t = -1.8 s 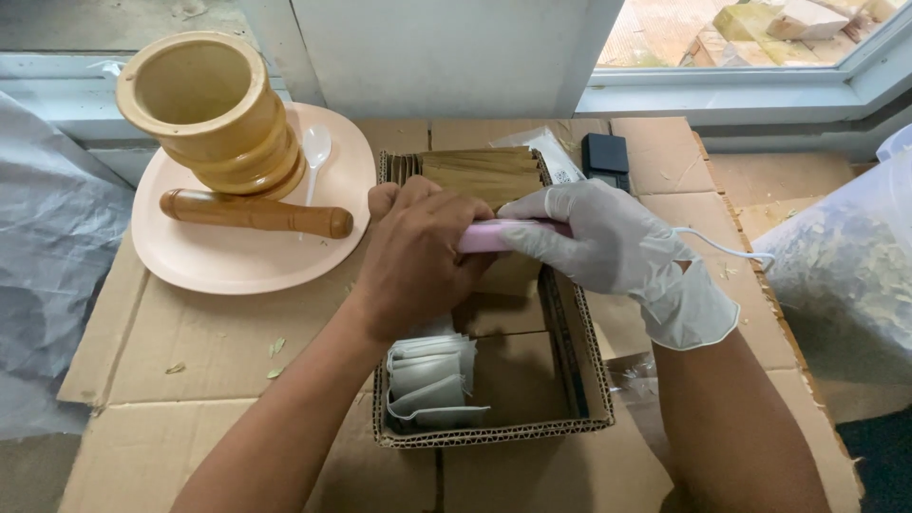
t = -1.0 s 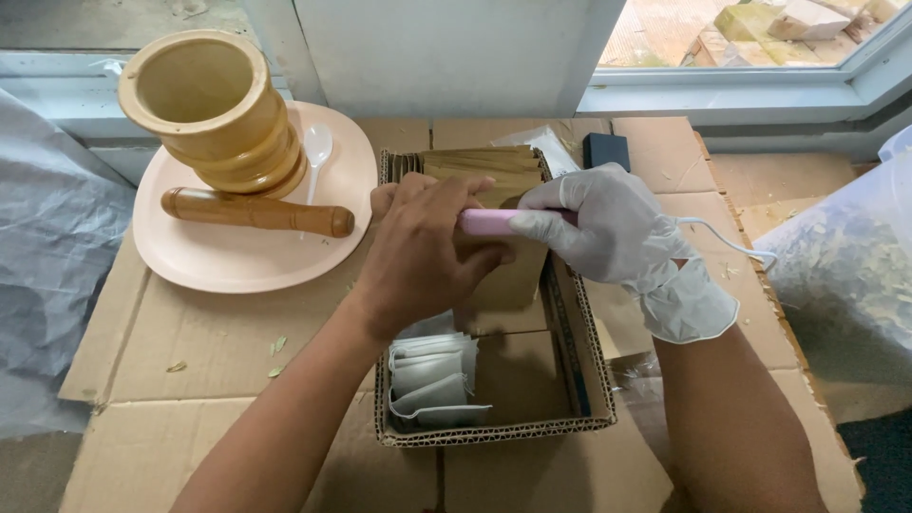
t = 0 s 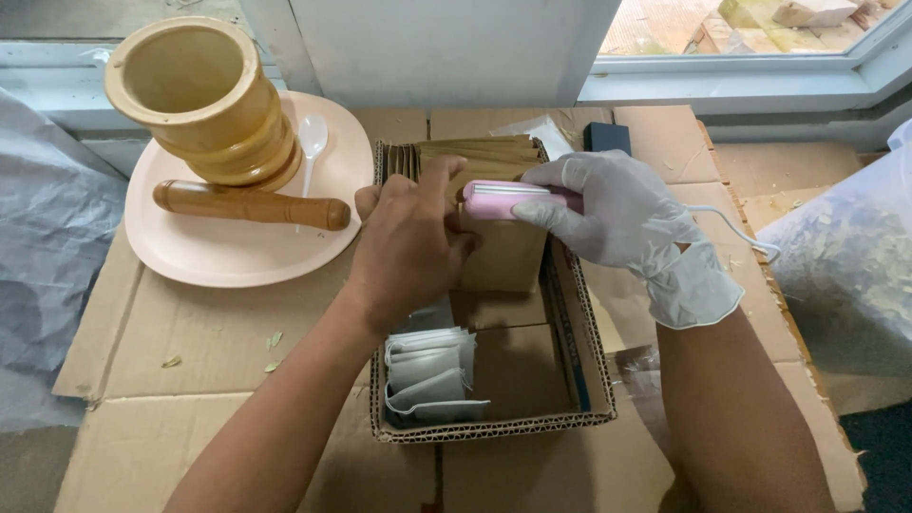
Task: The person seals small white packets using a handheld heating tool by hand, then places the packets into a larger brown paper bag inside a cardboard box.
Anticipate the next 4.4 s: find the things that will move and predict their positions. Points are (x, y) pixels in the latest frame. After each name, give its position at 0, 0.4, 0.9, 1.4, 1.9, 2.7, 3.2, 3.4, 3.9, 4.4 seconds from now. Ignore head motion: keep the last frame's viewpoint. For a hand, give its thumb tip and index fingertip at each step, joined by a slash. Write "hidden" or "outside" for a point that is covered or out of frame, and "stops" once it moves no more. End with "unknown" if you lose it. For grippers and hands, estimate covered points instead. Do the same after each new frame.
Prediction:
pink handheld heat sealer: (527, 201) (534, 186) (546, 187) (549, 194) (549, 197) (548, 197) (550, 196) (549, 196) (710, 187) (752, 222)
left hand: (461, 243)/(457, 170) (457, 241)/(456, 173) (485, 248)/(476, 153) (526, 282)/(492, 157) (513, 279)/(484, 158) (507, 275)/(480, 159) (507, 276)/(481, 159) (506, 276)/(479, 160) (587, 304)/(567, 133) (702, 288)/(698, 177)
right hand: (521, 205)/(514, 188) (520, 205)/(531, 164) (517, 215)/(538, 179) (517, 223)/(530, 174) (515, 230)/(524, 167) (509, 227)/(525, 162) (509, 227)/(525, 159) (508, 228)/(524, 162) (617, 201)/(656, 181) (661, 237)/(714, 247)

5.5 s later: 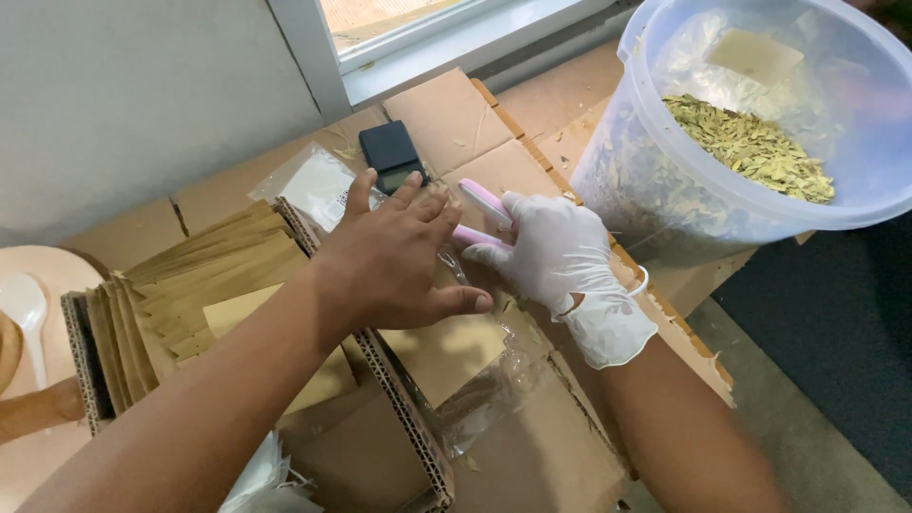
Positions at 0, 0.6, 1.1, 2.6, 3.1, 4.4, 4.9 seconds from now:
pink handheld heat sealer: (499, 231) (482, 233) (401, 349) stops
brown paper pouch: (285, 349) (285, 349) (285, 349) (233, 350) (239, 357) (249, 342) (239, 353)
left hand: (497, 302)/(460, 203) (491, 302)/(460, 201) (336, 335)/(276, 200) (212, 379)/(185, 342) (195, 370)/(243, 309) (226, 385)/(201, 363) (198, 368)/(189, 354)
right hand: (463, 241)/(515, 232) (459, 235)/(462, 194) (380, 264)/(380, 231) (234, 320)/(239, 289) (279, 335)/(235, 291) (322, 328)/(305, 296) (308, 337)/(304, 295)

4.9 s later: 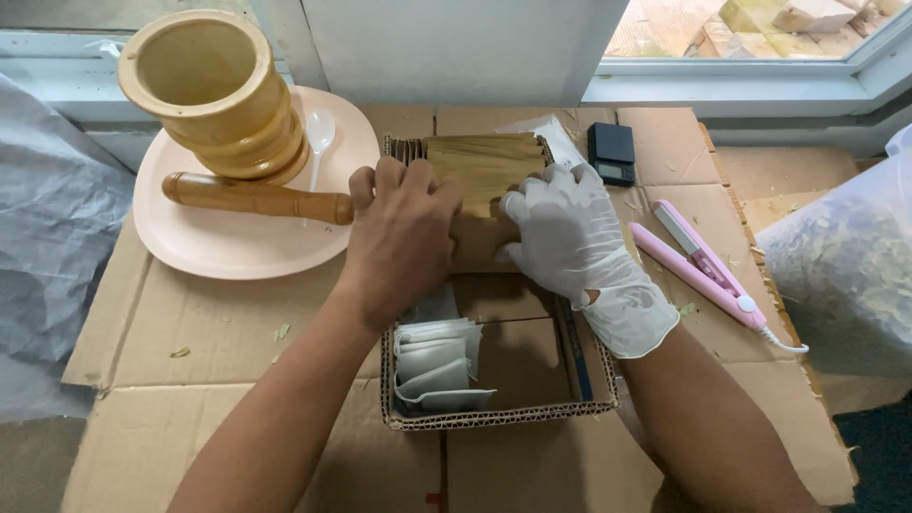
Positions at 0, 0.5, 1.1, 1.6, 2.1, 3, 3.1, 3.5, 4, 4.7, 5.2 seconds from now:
left hand: (443, 231)/(442, 217) (440, 245)/(436, 221) (450, 255)/(444, 219) (440, 260)/(420, 263) (455, 311)/(439, 318) (461, 345)/(443, 328) (456, 347)/(442, 326) (441, 351)/(435, 328) (435, 348)/(444, 309) (440, 330)/(454, 325) (447, 298)/(459, 305)
right hand: (507, 253)/(519, 221) (517, 249)/(527, 213) (514, 242)/(521, 212) (501, 246)/(507, 216) (478, 278)/(480, 254) (478, 309)/(471, 291) (474, 311)/(463, 299) (480, 311)/(468, 300) (480, 322)/(470, 301) (478, 318)/(470, 303) (478, 328)/(454, 294)

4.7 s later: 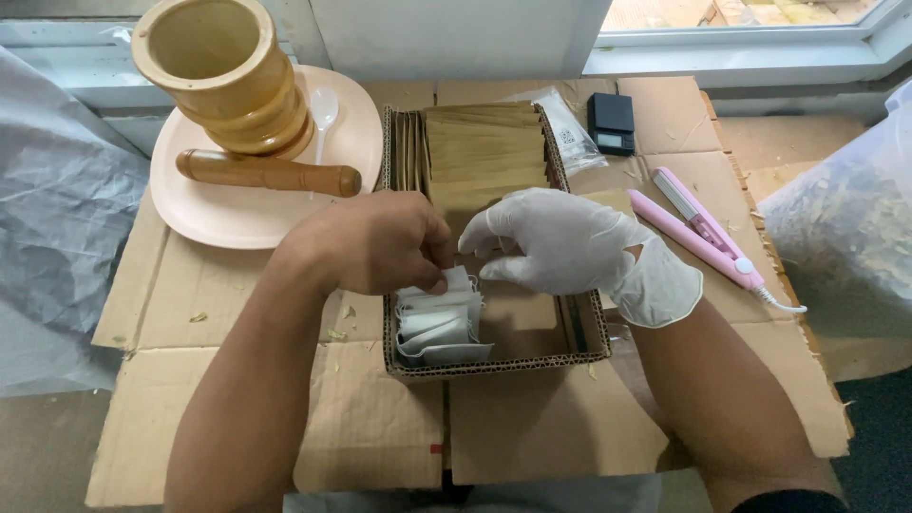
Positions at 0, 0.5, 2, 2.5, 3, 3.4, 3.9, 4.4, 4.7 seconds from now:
stack of small white packets: (437, 319) (438, 313) (429, 328) (435, 327) (436, 282) (433, 259) (439, 263) (438, 249) (429, 240)
left hand: (436, 284)/(450, 282) (443, 254)/(454, 262) (431, 283)/(440, 265) (425, 295)/(436, 273) (440, 315)/(448, 239) (422, 297)/(434, 231) (408, 270)/(416, 228) (433, 293)/(425, 295) (456, 312)/(446, 326)
right hand: (473, 276)/(466, 263) (473, 285)/(451, 255) (443, 372)/(463, 310) (464, 349)/(463, 303) (459, 288)/(453, 272) (455, 268)/(446, 253) (462, 280)/(448, 246) (466, 249)/(450, 231) (461, 269)/(444, 249)

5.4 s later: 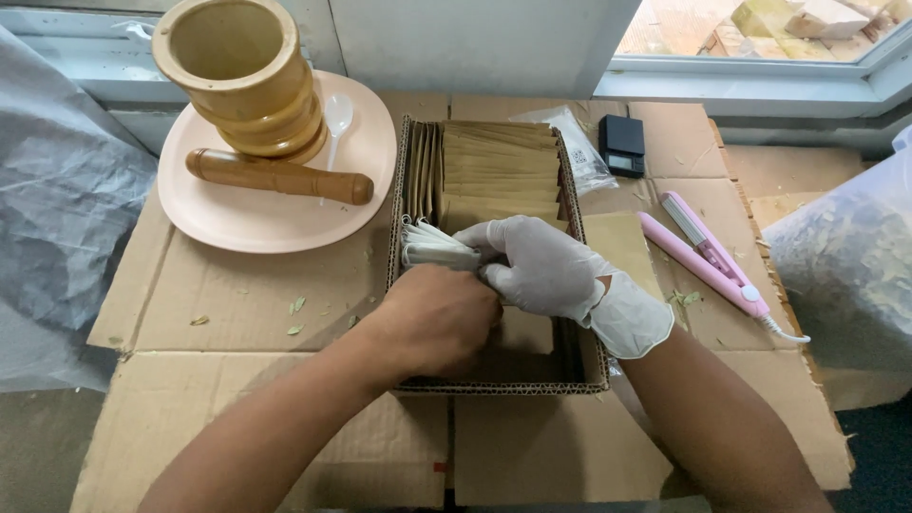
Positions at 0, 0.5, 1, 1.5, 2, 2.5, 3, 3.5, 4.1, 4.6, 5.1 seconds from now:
stack of small white packets: (439, 251) (443, 248) (452, 257) (453, 261) (454, 260) (453, 266) (464, 257) (471, 245) (464, 257) stops
small white packet: hidden hidden hidden hidden hidden hidden (508, 252) (496, 260) (508, 256) (476, 267) (492, 260)
left hand: (477, 325)/(461, 335) (443, 329)/(435, 334) (428, 297)/(434, 304) (428, 275)/(421, 275) (431, 279)/(425, 283) (418, 254)/(409, 269) (489, 220)/(470, 241) (487, 266)/(481, 209) (440, 260)/(450, 228) (433, 265)/(427, 242) (456, 274)/(446, 234)
right hand: (472, 273)/(434, 254) (475, 263)/(444, 253) (485, 261)/(465, 228) (486, 265)/(472, 232) (486, 270)/(475, 238) (485, 279)/(472, 240) (529, 262)/(496, 217) (501, 265)/(507, 255) (501, 237)/(512, 253) (475, 270)/(480, 279) (496, 254)/(487, 246)

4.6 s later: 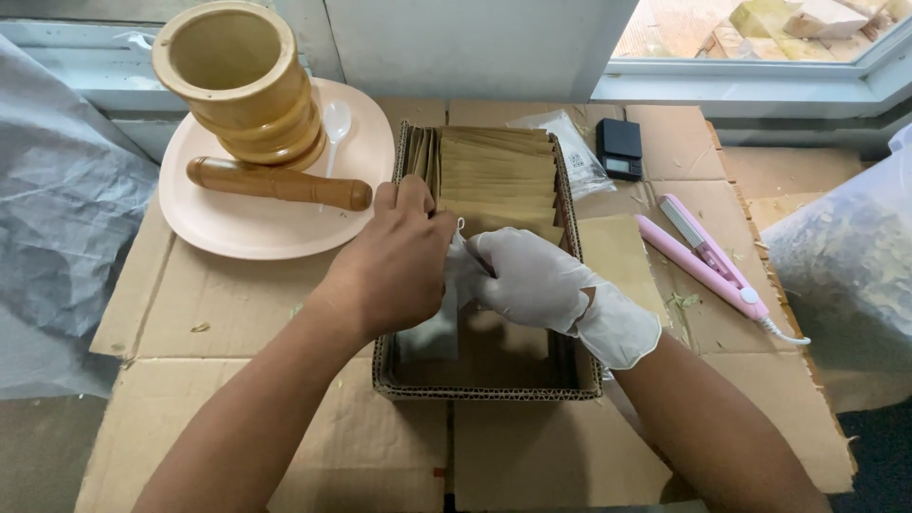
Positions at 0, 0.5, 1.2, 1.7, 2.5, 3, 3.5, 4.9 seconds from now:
stack of small white packets: (452, 261) (457, 257) (472, 254) (471, 256) (474, 255) (474, 255) (474, 255) (486, 248)
small white packet: (472, 271) (487, 263) (502, 257) (508, 250) stops
left hand: (429, 268)/(423, 246) (451, 278)/(441, 238) (471, 267)/(480, 232) (482, 280)/(486, 225) (488, 276)/(488, 204) (503, 254)/(505, 179) (513, 260)/(501, 194) (494, 291)/(476, 276)
right hand: (470, 274)/(476, 282) (491, 257)/(482, 249) (524, 259)/(527, 251) (525, 240)/(534, 231) (520, 231)/(527, 212) (516, 237)/(510, 210) (516, 239)/(515, 213) (522, 247)/(523, 231)

